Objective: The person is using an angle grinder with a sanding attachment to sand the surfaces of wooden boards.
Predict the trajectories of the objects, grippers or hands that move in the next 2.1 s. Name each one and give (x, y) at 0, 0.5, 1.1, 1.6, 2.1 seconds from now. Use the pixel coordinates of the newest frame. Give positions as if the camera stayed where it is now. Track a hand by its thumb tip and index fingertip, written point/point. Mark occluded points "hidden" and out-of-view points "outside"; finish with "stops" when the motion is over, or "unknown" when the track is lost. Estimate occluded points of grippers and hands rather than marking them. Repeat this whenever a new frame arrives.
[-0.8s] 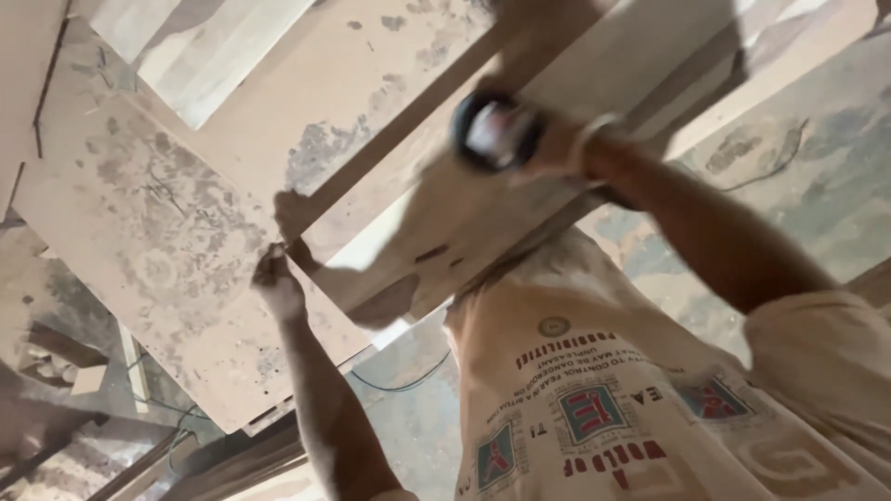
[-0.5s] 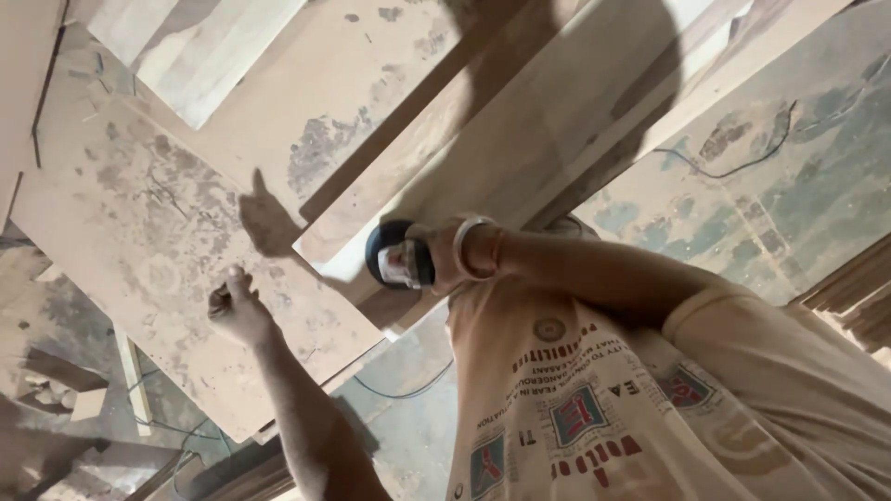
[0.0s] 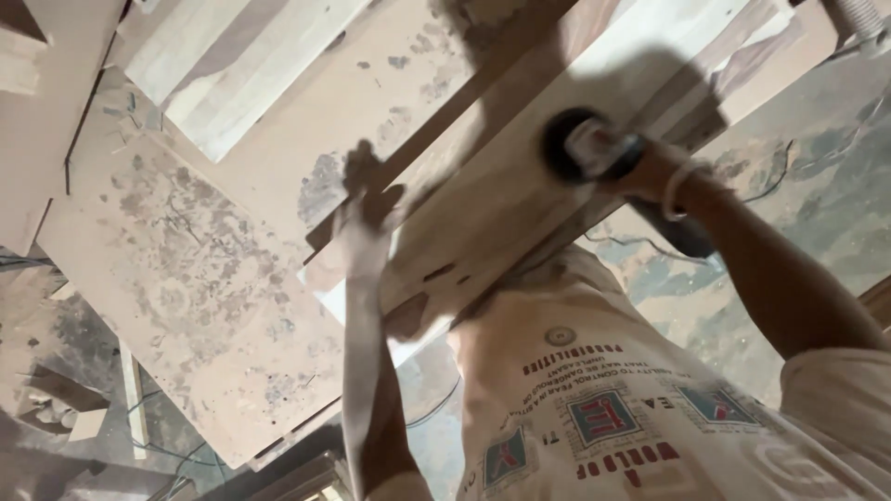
angle grinder with sanding disc: (620, 167) (780, 187) (871, 204) (833, 163) (795, 122)
long wooden board with dark streaks: (540, 164) (573, 112) (608, 93) (563, 133) (523, 152)
left hand: (401, 211)/(358, 185) (430, 188)/(398, 174) (487, 247)/(471, 219) (510, 237)/(490, 193) (324, 247)/(316, 252)
right hand: (598, 193)/(594, 145) (760, 189)/(779, 153) outside/(883, 185) unknown

